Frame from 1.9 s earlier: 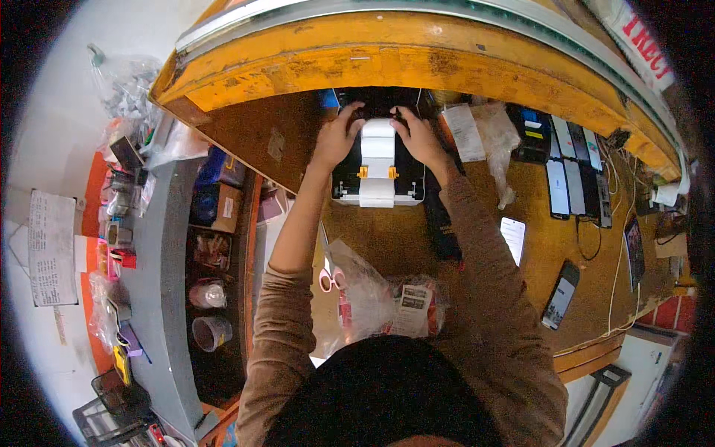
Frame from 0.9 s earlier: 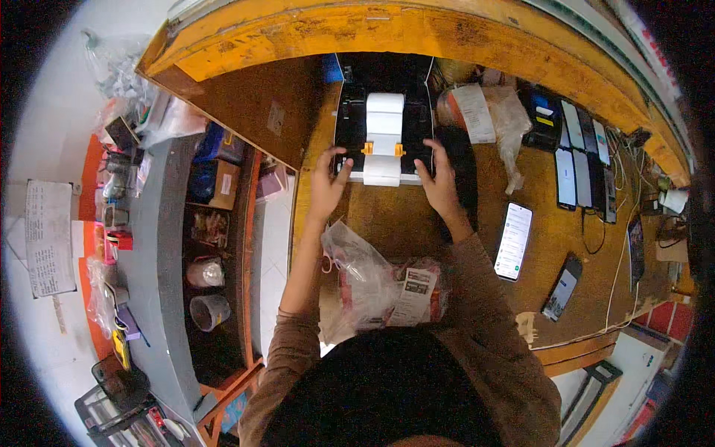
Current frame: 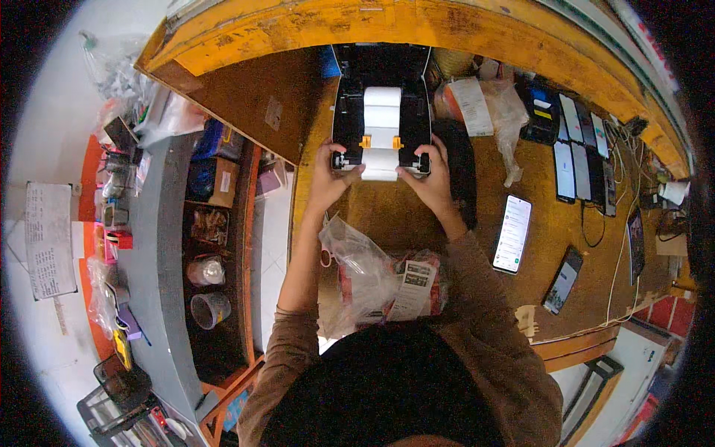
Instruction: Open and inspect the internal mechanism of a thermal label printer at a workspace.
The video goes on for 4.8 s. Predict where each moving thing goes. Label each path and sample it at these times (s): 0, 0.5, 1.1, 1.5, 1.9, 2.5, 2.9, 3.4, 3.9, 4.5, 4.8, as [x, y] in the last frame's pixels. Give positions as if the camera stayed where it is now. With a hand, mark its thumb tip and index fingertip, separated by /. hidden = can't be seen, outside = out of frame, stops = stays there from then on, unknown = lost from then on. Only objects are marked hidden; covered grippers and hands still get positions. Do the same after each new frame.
white thermal label printer: [382, 126] [384, 124] [385, 125] [387, 120] [380, 107] [380, 112] [382, 113] [383, 112] [380, 112] [378, 111] [383, 112]
left hand: [360, 169]/[344, 153] [348, 148]/[335, 138] [331, 47]/[329, 42] [331, 55]/[330, 47] [338, 149]/[327, 111] [342, 135]/[332, 119] [343, 141]/[333, 124] [341, 141]/[332, 128] [339, 140]/[335, 126] [338, 140]/[332, 127] [356, 143]/[361, 118]
right hand: [403, 166]/[420, 152] [416, 137]/[434, 121] [424, 43]/[432, 27] [441, 65]/[450, 46] [416, 155]/[444, 95] [418, 140]/[438, 112] [421, 144]/[438, 117] stops

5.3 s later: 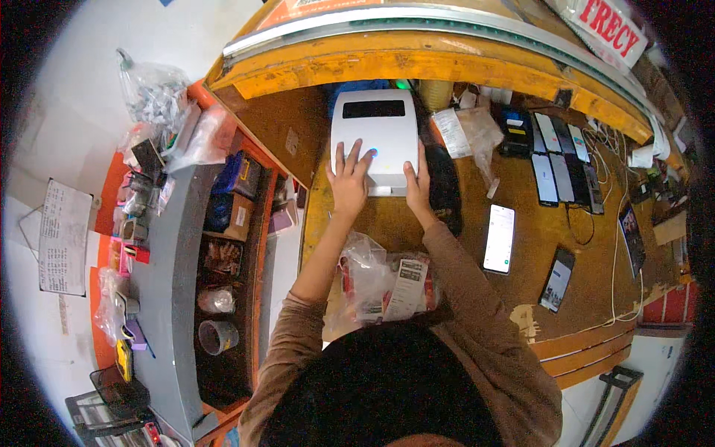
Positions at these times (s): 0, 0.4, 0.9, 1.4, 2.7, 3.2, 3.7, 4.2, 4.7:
strip of white labels: hidden hidden hidden hidden hidden hidden [375, 190] [379, 195] [378, 207]
left hand: [361, 171]/[374, 151] [361, 190]/[357, 168] [360, 194]/[355, 189] [351, 181]/[339, 175] [357, 177]/[369, 149] [353, 175]/[371, 148] [351, 172]/[372, 150] [362, 169]/[384, 146] [353, 172]/[376, 147]
right hand: [407, 161]/[420, 140] [416, 179]/[430, 159] [505, 285]/[506, 277] [502, 302]/[502, 296] [507, 310]/[504, 307] [506, 307]/[506, 302] [388, 209]/[391, 195] [380, 206]/[384, 210] [374, 229]/[378, 229]

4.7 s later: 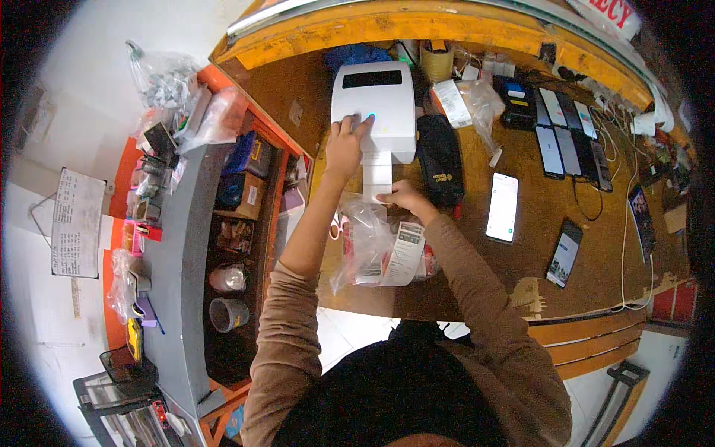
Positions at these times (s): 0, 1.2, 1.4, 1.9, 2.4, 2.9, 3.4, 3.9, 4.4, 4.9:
left hand: [351, 142]/[372, 116] [351, 142]/[370, 119] [354, 140]/[374, 117] [352, 139]/[372, 118] [354, 140]/[373, 118] [354, 139]/[374, 117] [350, 146]/[354, 120] [365, 163]/[366, 167] stops
right hand: [374, 198]/[378, 199] [380, 219]/[379, 214] [381, 225]/[377, 220] [381, 223]/[376, 222] [376, 202]/[376, 203] [380, 218]/[381, 220] [385, 208]/[382, 208] [382, 214]/[385, 210] [378, 147]/[372, 119] [381, 138]/[373, 122]

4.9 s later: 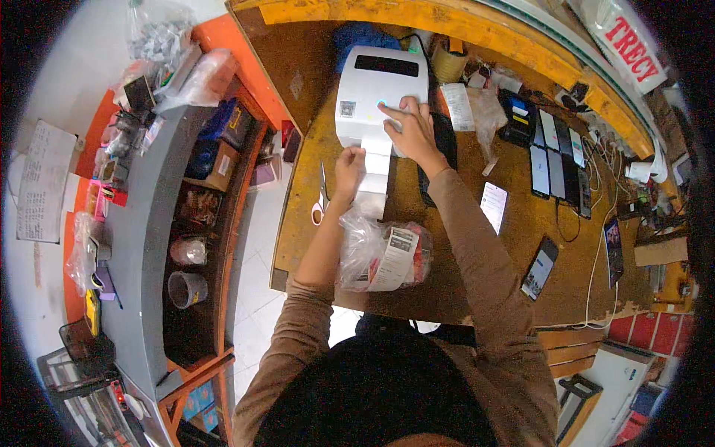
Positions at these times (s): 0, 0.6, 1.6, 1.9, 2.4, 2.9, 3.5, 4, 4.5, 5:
left hand: [364, 151]/[366, 154] [366, 150]/[369, 153] [371, 167]/[366, 172] [372, 154]/[373, 158] [371, 147]/[373, 151] [372, 148]/[374, 155] [371, 155]/[370, 164] [370, 163]/[369, 173] [373, 162]/[373, 170] [371, 156]/[371, 159]
right hand: [386, 127]/[382, 108] [391, 125]/[384, 102] [394, 132]/[383, 94] [396, 132]/[387, 92] [396, 133]/[383, 104] [398, 133]/[388, 98] [397, 134]/[390, 96] [397, 131]/[392, 93] [399, 138]/[390, 94] [400, 137]/[389, 95]

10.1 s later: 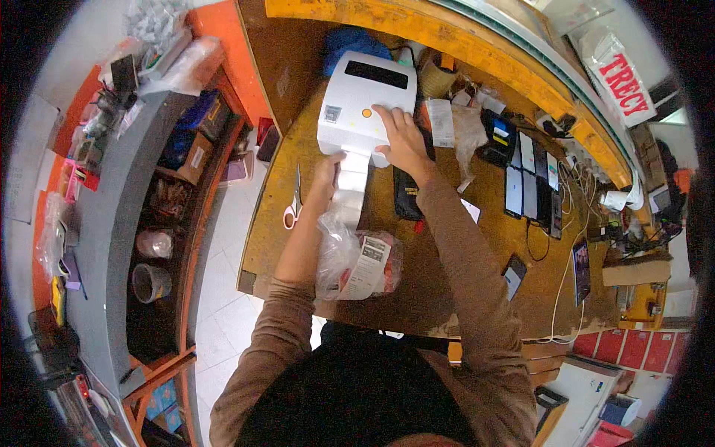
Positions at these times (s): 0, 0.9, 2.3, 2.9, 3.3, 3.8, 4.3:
strip of white labels: [350, 188] [339, 186] [246, 133] [286, 130] hidden hidden hidden
left hand: [347, 157]/[353, 156] [335, 161]/[333, 157] [237, 133]/[236, 126] [268, 130]/[265, 127] [245, 173]/[243, 168] [446, 267]/[449, 254] [476, 300]/[480, 284]

